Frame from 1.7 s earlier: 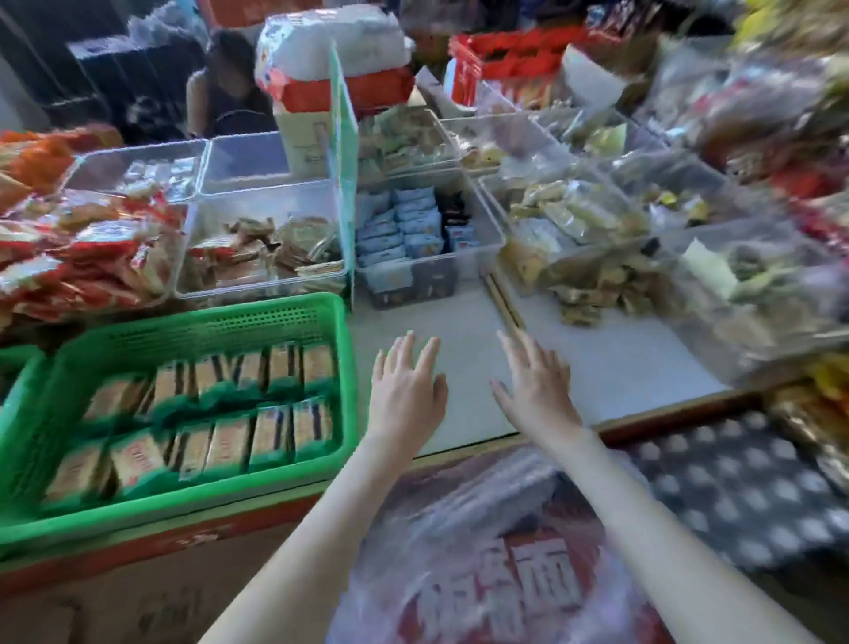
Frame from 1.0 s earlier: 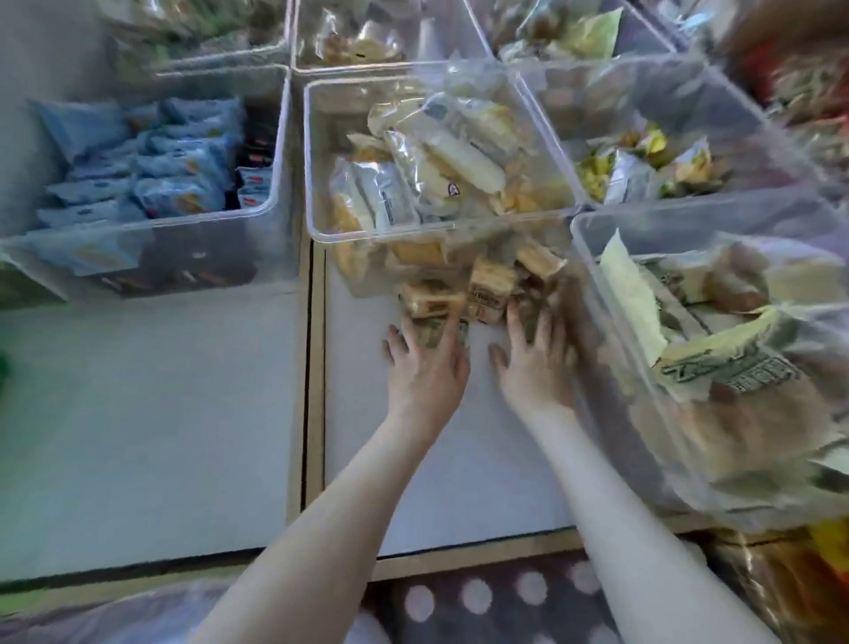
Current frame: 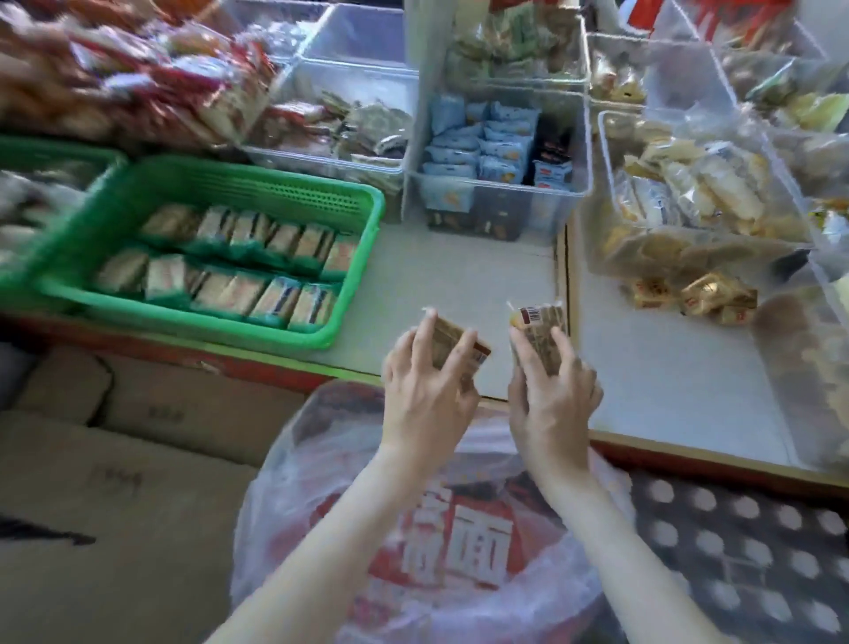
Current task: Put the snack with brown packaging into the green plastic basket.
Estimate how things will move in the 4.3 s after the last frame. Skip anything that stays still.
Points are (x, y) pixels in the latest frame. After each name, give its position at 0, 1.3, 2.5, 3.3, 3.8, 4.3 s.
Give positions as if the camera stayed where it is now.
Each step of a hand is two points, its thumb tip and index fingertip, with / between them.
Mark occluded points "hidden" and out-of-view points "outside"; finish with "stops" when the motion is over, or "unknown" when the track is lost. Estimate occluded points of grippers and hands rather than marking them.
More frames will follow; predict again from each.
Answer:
brown wrapped snack: (455, 347) outside outside stops
brown wrapped snack: (540, 333) outside outside stops
brown wrapped snack: (736, 307) (736, 307) (736, 307) (736, 307) (736, 307) (700, 295)
left hand: (461, 388)/(470, 334) outside outside (452, 562)/(484, 500) (666, 366)/(672, 318) (641, 319)/(656, 297)
right hand: (517, 370)/(512, 331) outside outside (539, 614)/(608, 594) (739, 455)/(811, 410) (681, 322)/(694, 281)

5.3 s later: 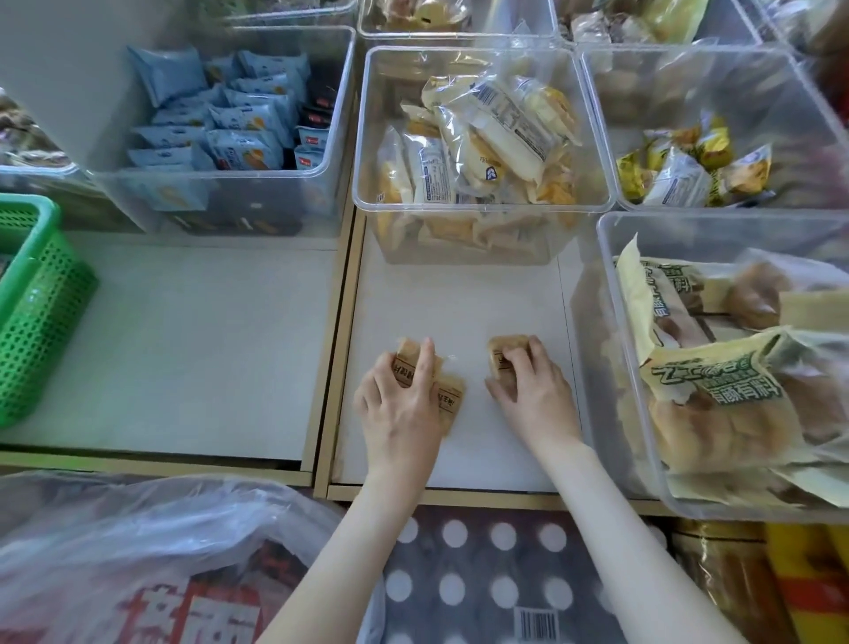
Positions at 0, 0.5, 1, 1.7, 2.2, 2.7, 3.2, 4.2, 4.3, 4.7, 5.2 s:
pair of brown wrapped snacks: (427, 380) (451, 401) (263, 485) outside outside outside outside outside outside outside hidden
brown wrapped snack: (511, 357) (523, 401) (322, 485) outside outside outside outside outside outside outside hidden
left hand: (422, 388)/(418, 344) (441, 457)/(433, 382) (253, 537)/(220, 459) outside outside outside outside outside outside outside outside
right hand: (493, 379)/(508, 357) (512, 449)/(513, 385) (338, 504)/(333, 438) outside outside outside outside outside outside outside outside

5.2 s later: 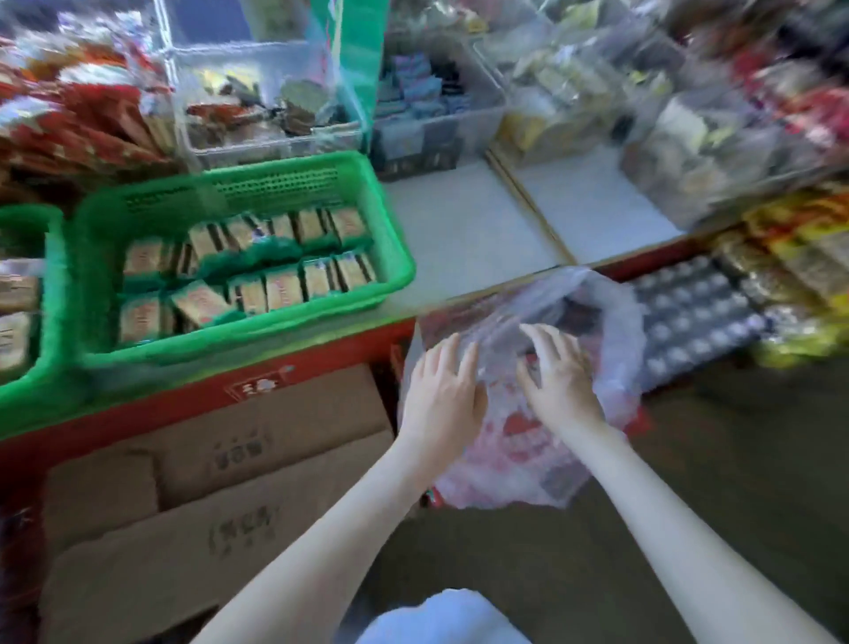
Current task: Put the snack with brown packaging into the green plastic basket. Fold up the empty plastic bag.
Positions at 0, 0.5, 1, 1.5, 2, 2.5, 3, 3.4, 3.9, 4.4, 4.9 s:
translucent plastic bag: (517, 392) (517, 392) (554, 381) (663, 407) (591, 451) (508, 570) (584, 639) (612, 640) outside outside outside
left hand: (475, 387)/(465, 356) (590, 413)/(580, 389) (686, 421)/(679, 391) (796, 416)/(792, 385) (708, 607)/(696, 581) outside outside outside outside outside outside
right hand: (520, 362)/(525, 330) (651, 403)/(614, 358) (695, 379)/(688, 379) (788, 416)/(829, 362) (764, 485)/(786, 396) (675, 576)/(656, 568) outside (632, 598)/(627, 609) outside outside outside

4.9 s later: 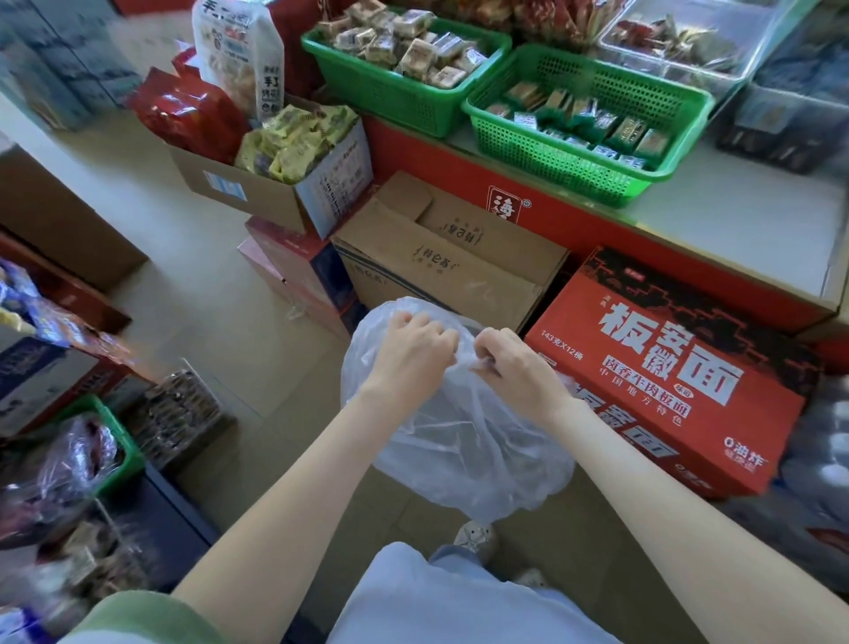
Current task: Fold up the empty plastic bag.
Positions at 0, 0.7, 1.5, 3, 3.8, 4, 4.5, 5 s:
translucent plastic bag: (458, 418) (477, 411) (448, 424) (550, 432) (602, 455) (635, 454) (812, 384) outside
left hand: (429, 369)/(438, 363) (478, 355)/(490, 342) (407, 384)/(425, 370) (533, 373)/(582, 346) (720, 355)/(729, 353) (720, 322)/(751, 330) (803, 199)/outside (796, 162)/(844, 80)
right hand: (480, 364)/(486, 359) (538, 356)/(519, 351) (530, 403)/(540, 357) (605, 378)/(630, 329) (707, 414)/(755, 330) (847, 419)/(824, 421) outside outside

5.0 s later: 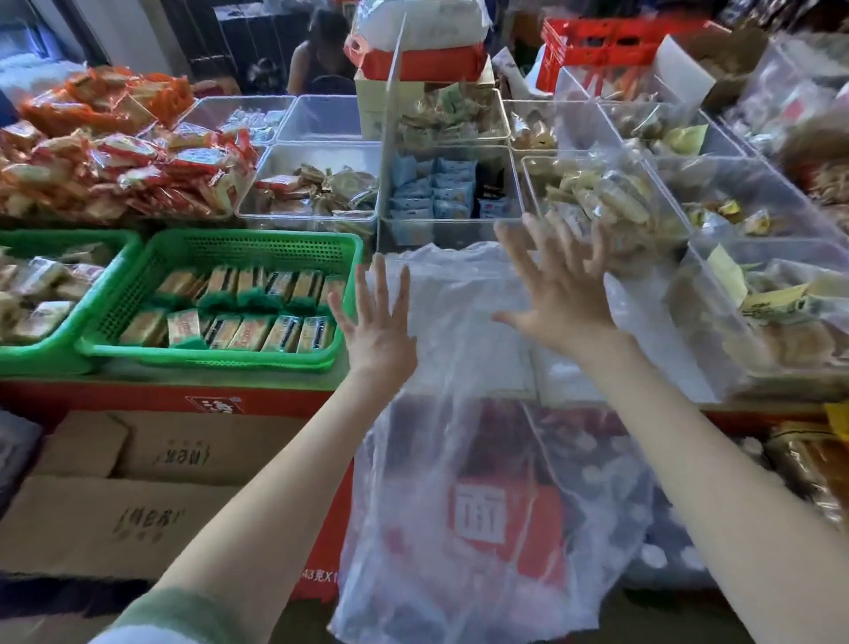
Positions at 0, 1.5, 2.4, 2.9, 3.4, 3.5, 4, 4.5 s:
translucent plastic bag: (491, 438) (402, 417) (510, 421) (490, 491) (498, 474) (499, 459) (513, 404) (484, 496)
left hand: (414, 329)/(399, 261) (399, 479)/(410, 435) (469, 465)/(530, 466) (416, 435)/(428, 387) (404, 408)/(399, 395) (418, 387)/(408, 367) (428, 322)/(443, 311) (385, 507)/(433, 452)
right hand: (495, 310)/(507, 222) (461, 451)/(429, 407) (636, 494)/(605, 425) (519, 405)/(495, 367) (538, 372)/(529, 371) (555, 357)/(549, 357) (618, 338)/(581, 310) (590, 503)/(541, 460)

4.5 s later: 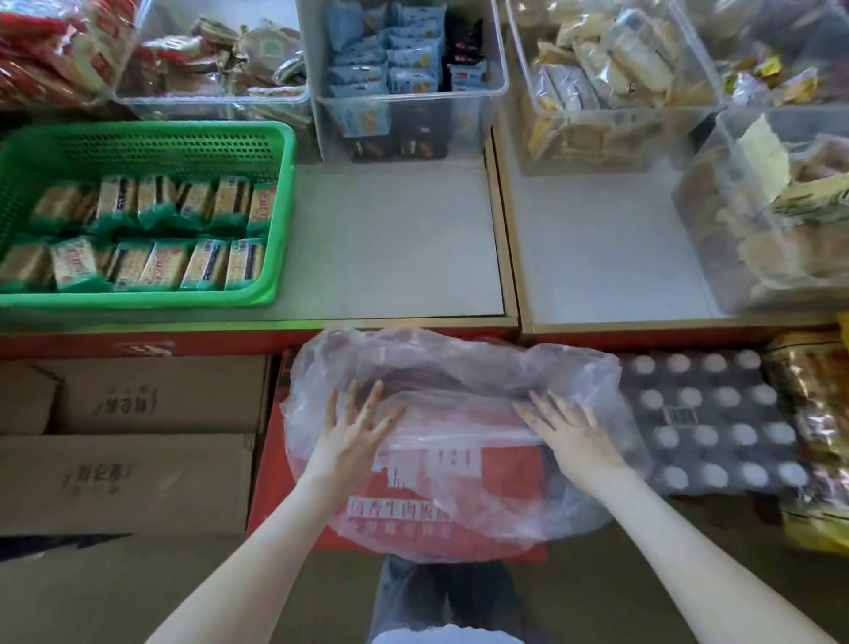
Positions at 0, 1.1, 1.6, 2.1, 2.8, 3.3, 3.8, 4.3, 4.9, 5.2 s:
translucent plastic bag: (458, 438) (457, 464) (446, 385) (457, 432) (456, 408) (449, 433) (450, 439) (447, 435) (452, 437) (408, 452)
left hand: (349, 456)/(400, 395) (382, 436)/(366, 386) (339, 344)/(368, 318) (391, 446)/(390, 422) (358, 407)/(383, 381) (423, 435)/(420, 397) (415, 443)/(409, 409) (398, 428)/(405, 390) (328, 444)/(294, 413) (310, 427)/(300, 390)
right hand: (573, 438)/(521, 396) (496, 399)/(487, 349) (518, 385)/(506, 334) (524, 448)/(517, 407) (546, 409)/(537, 401) (475, 429)/(475, 413) (520, 445)/(537, 408) (506, 438)/(491, 389) (324, 422)/(289, 375) (347, 413)/(301, 390)

